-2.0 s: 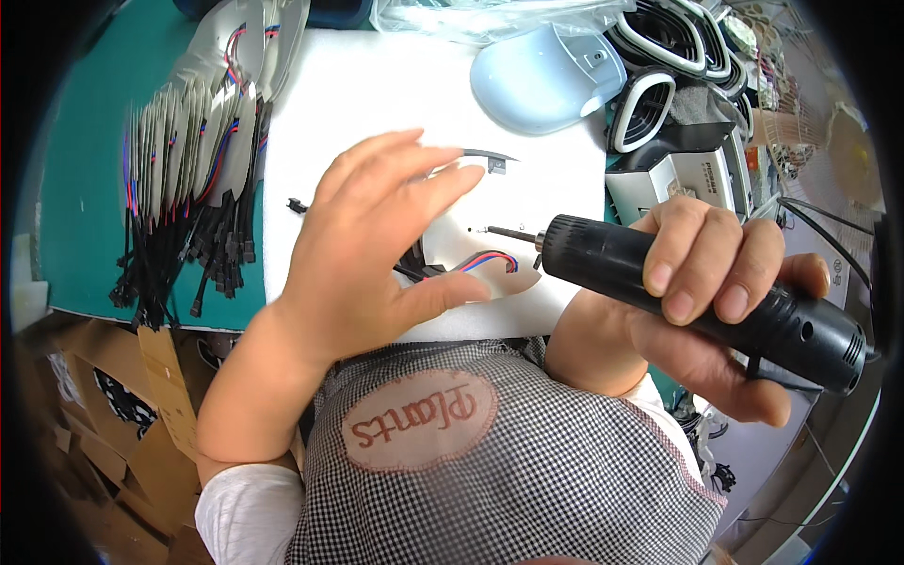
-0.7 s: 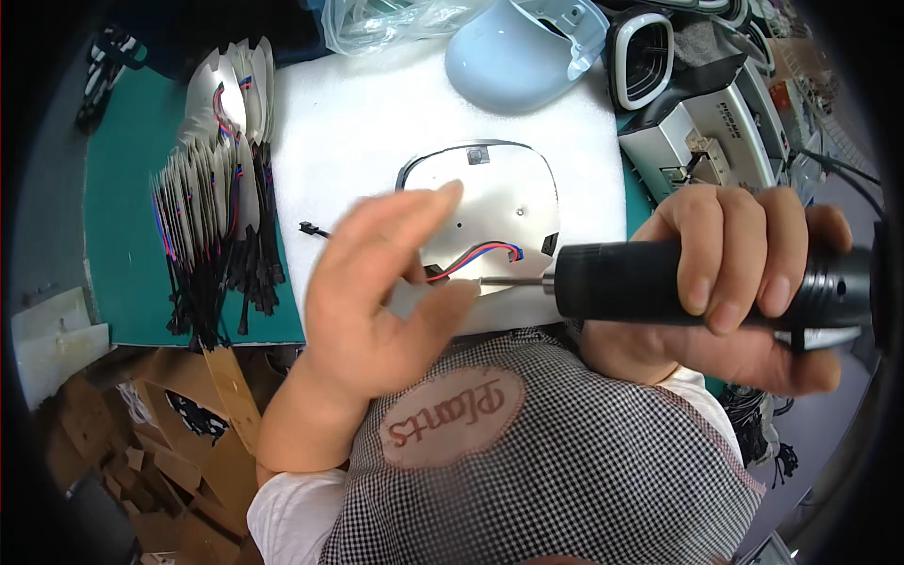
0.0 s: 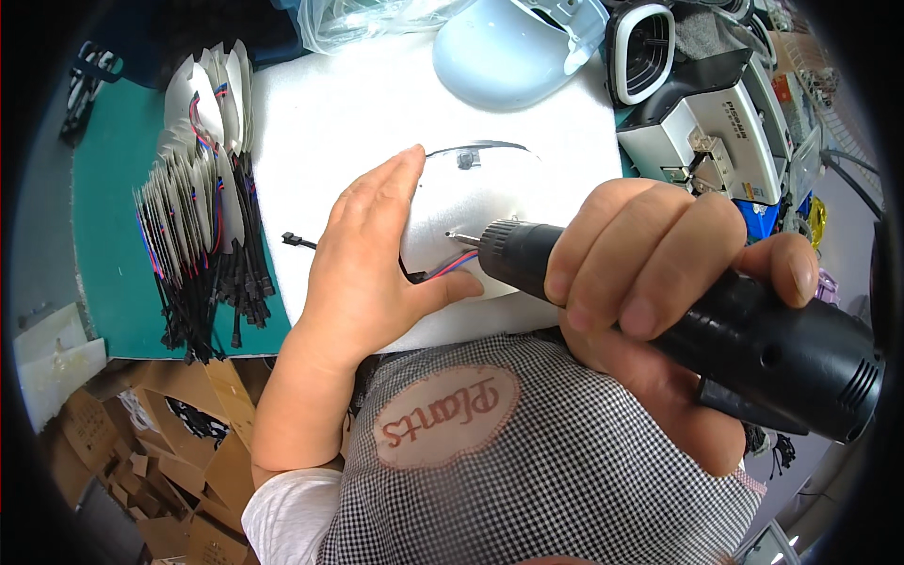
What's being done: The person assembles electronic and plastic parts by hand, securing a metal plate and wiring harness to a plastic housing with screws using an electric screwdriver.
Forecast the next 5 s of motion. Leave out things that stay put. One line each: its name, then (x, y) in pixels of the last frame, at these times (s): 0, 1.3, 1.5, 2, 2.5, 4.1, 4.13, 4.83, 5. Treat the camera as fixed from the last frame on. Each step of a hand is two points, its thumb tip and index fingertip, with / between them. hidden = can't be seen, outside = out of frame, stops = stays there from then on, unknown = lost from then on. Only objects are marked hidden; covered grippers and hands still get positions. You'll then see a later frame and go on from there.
black electric screwdriver: (671, 311) (624, 369) (600, 396) (493, 479) (522, 420) (608, 128) (607, 126) (612, 128) (614, 125)
housing with wired metal plate attached: (469, 220) (472, 224) (470, 224) (464, 223) (464, 222) (454, 251) (449, 256) (260, 393) (285, 373)
right hand: (697, 524)/(867, 282) (628, 532)/(825, 363) (599, 546)/(782, 411) (484, 535)/(465, 528) (522, 517)/(483, 288) (644, 88)/(580, 75) (642, 88)/(578, 75) (649, 84)/(578, 64) (658, 87)/(589, 65)

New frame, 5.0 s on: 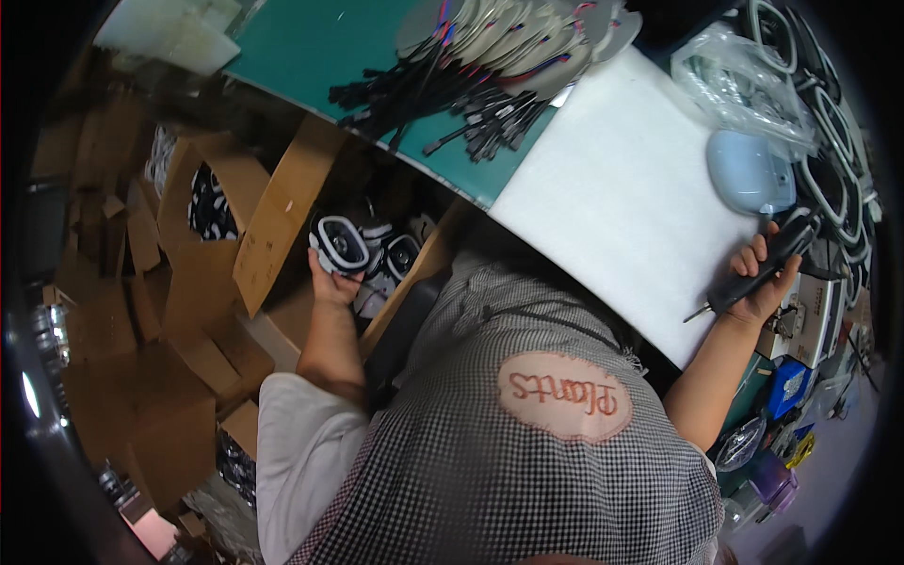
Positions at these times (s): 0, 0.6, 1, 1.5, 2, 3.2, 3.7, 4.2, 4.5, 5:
black and white plastic housing: hidden hidden hidden (855, 184) (845, 200) (700, 202) (666, 221) (655, 226) stops
left hand: (310, 246)/(337, 237) (286, 235)/(305, 236) (332, 12)/(345, 16) (765, 110)/(772, 101) (813, 195)/(816, 183) (736, 164)/(714, 163) (638, 248)/(661, 212) (624, 244)/(651, 219) outside outside
right hand: (796, 261)/(770, 221) (790, 257)/(764, 221) (780, 256)/(761, 224) (755, 243)/(751, 218) (754, 236)/(753, 222) (762, 229)/(761, 226) (765, 233)/(761, 224) (765, 241)/(762, 228) stops

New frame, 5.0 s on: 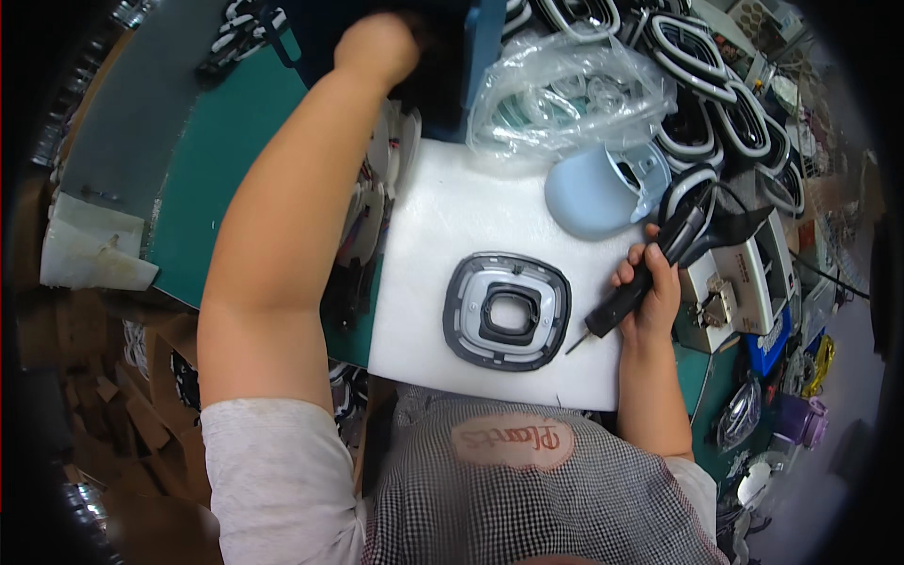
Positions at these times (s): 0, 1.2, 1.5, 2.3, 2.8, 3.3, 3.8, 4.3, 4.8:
small clear lens: hidden hidden (556, 97) (499, 305) (514, 311) stops
left hand: (429, 40)/(421, 26) (534, 125)/(520, 110) (564, 120)/(558, 80) (501, 301)/(492, 288) (505, 302)/(499, 296) (502, 359)/(510, 315) (499, 345)/(505, 310) (424, 102)/(418, 84) (429, 88)/(417, 77)

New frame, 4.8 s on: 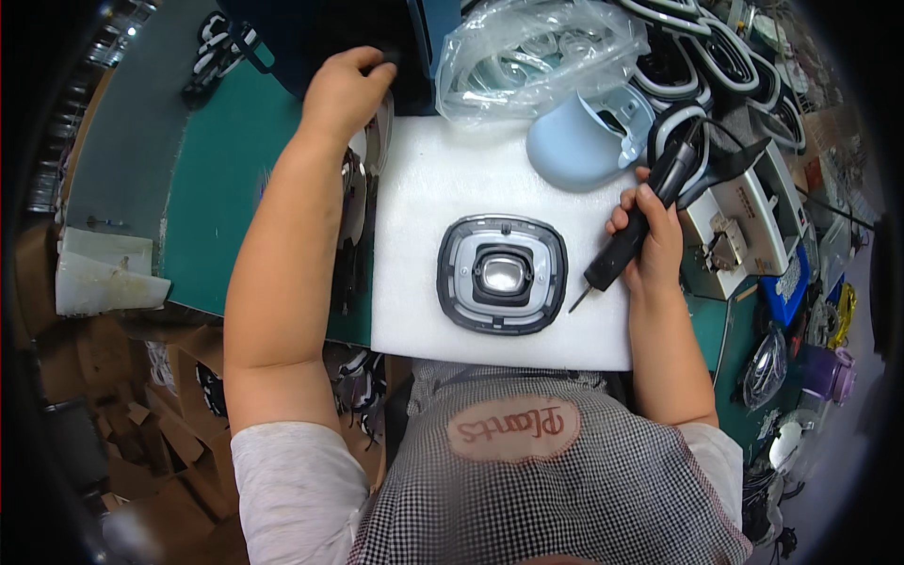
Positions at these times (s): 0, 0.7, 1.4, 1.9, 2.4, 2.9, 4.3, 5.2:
black electric screwdriver: (640, 220) (634, 215) (627, 226) (630, 223) (645, 225) (651, 222) (805, 318) (749, 287)
black lens retaining ring: (388, 59) (504, 269) stops
metal plate with wiring harness: hidden hidden hidden hidden hidden (271, 198) (203, 202) (422, 245)
left hand: (393, 67)/(382, 59) (478, 291)/(485, 280) (478, 290)/(480, 281) (471, 286)/(476, 278) (325, 207)/(291, 167) (284, 177)/(253, 192) (179, 194)/(205, 177) (411, 317)/(406, 221)
right hand: (642, 187)/(638, 171) (640, 179)/(634, 163) (640, 179)/(636, 174) (643, 179)/(635, 168) (652, 186)/(641, 169) (653, 185)/(649, 169) (819, 362)/(844, 280) (829, 367)/(811, 230)

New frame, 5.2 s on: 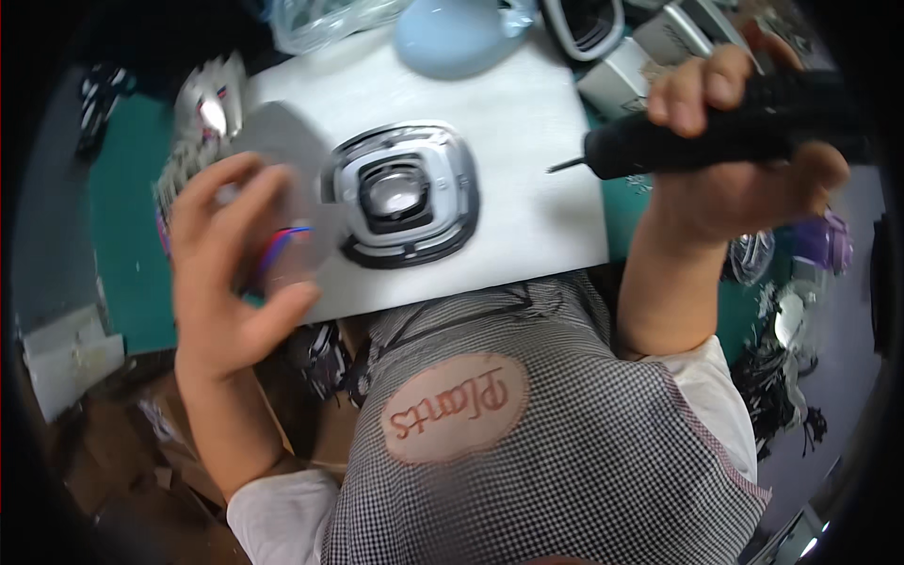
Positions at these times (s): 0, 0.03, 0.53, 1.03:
black electric screwdriver: (720, 130) (723, 137) (647, 126) (616, 108)
metal plate with wiring harness: (282, 195) (314, 193) (396, 203) (406, 203)
left hand: (298, 281)/(257, 176) (327, 280)/(304, 178) (391, 276)/(397, 211) (398, 284)/(411, 220)
right hand: (849, 229)/(783, 44) (854, 248)/(780, 44) (829, 259)/outside (807, 264)/outside

